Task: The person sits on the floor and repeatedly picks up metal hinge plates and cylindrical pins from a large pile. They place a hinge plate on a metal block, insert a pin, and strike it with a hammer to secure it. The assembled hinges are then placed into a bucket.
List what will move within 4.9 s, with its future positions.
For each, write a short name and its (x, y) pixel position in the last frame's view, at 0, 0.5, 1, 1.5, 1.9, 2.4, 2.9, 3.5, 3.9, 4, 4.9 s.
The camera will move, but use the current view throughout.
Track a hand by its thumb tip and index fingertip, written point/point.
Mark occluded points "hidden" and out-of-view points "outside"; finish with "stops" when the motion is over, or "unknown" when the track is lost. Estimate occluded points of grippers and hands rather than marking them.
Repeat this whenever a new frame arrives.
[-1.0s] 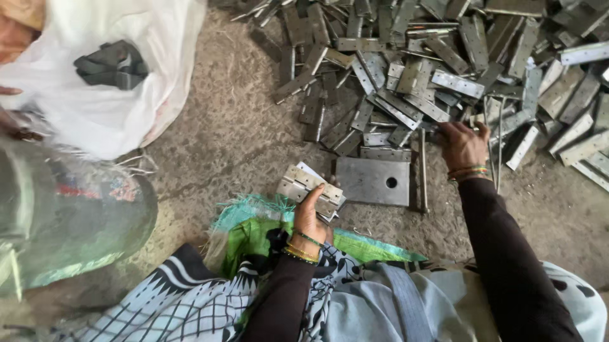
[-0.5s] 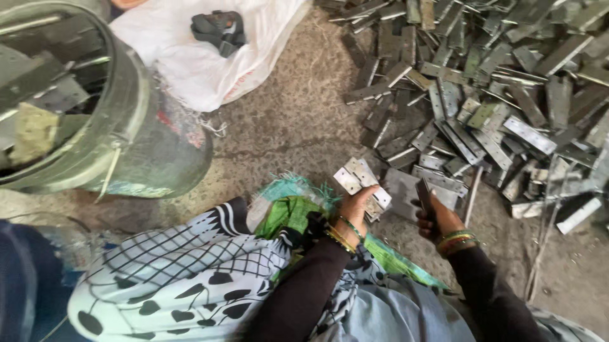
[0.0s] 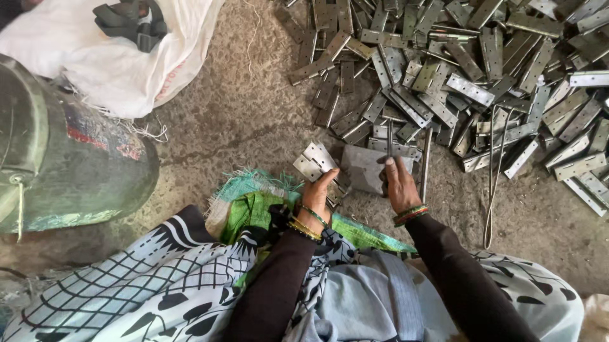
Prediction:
stack of metal hinges: (319, 171) (329, 167) (322, 167) (320, 180) (316, 180) (309, 180) (317, 171) (309, 168) (305, 168) (309, 172) (316, 171)
dark folded steel hinge: (390, 144) (346, 164) (341, 165) outside hidden hidden hidden hidden hidden hidden hidden
silver steel hinge: hidden hidden hidden hidden hidden (450, 107) (401, 131) (317, 166) (314, 163) (318, 169) (321, 168)
left hand: (336, 178)/(333, 168) (346, 169)/(336, 169) (341, 173)/(335, 164) (333, 174)/(335, 176) (325, 179)/(326, 173) (317, 174)/(316, 170) (328, 172)/(327, 174) (322, 167)/(322, 166) (309, 162)/(317, 154) (312, 162)/(320, 154) (329, 166)/(331, 165)
right hand: (390, 163)/(379, 172) (367, 178)/(366, 173) (361, 178)/(358, 175) outside/(593, 177) (591, 167)/(583, 161) (429, 130)/(446, 112) (407, 158)/(409, 155) (331, 208)/(327, 189) (400, 115)/(417, 99) (402, 114)/(419, 100) (410, 123)/(417, 118)

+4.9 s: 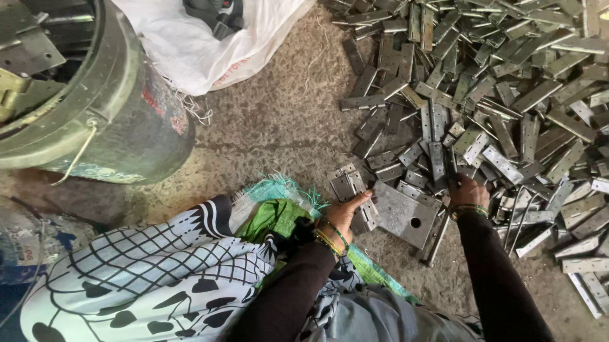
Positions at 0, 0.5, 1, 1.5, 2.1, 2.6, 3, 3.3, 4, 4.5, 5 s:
dark steel hinge: (451, 169) (358, 197) (352, 191) (364, 194) hidden hidden hidden hidden hidden hidden hidden
gray folded steel hinge: (437, 160) (437, 160) (443, 159) (429, 199) (370, 195) (361, 193) (362, 195) hidden hidden hidden hidden
brass-tinted open hinge: (470, 144) (470, 144) (470, 144) (470, 144) (470, 144) (484, 144) (424, 158) (363, 201) (362, 197) (364, 204) hidden
dark gray folded hinge: hidden (467, 172) (467, 172) (467, 172) (467, 172) (467, 172) (467, 172) (467, 172) (459, 188) (417, 208) (378, 199)
left hand: (370, 196)/(369, 196) (361, 194)/(364, 194) (358, 194)/(359, 192) (375, 201)/(372, 197) (373, 197)/(367, 197) (364, 193)/(361, 188) (357, 188)/(363, 192) (357, 198)/(363, 196) (362, 197)/(365, 193) (364, 200)/(369, 196) (366, 202)/(365, 201)
right hand: (449, 181)/(457, 178) (385, 213)/(384, 202) (431, 176)/(452, 164) (421, 227)/(422, 211) (390, 222)/(390, 206) (480, 162)/(485, 156) (436, 183)/(432, 180) (417, 201)/(417, 194) (462, 196)/(468, 192) (415, 220)/(428, 196) (394, 219)/(398, 207)

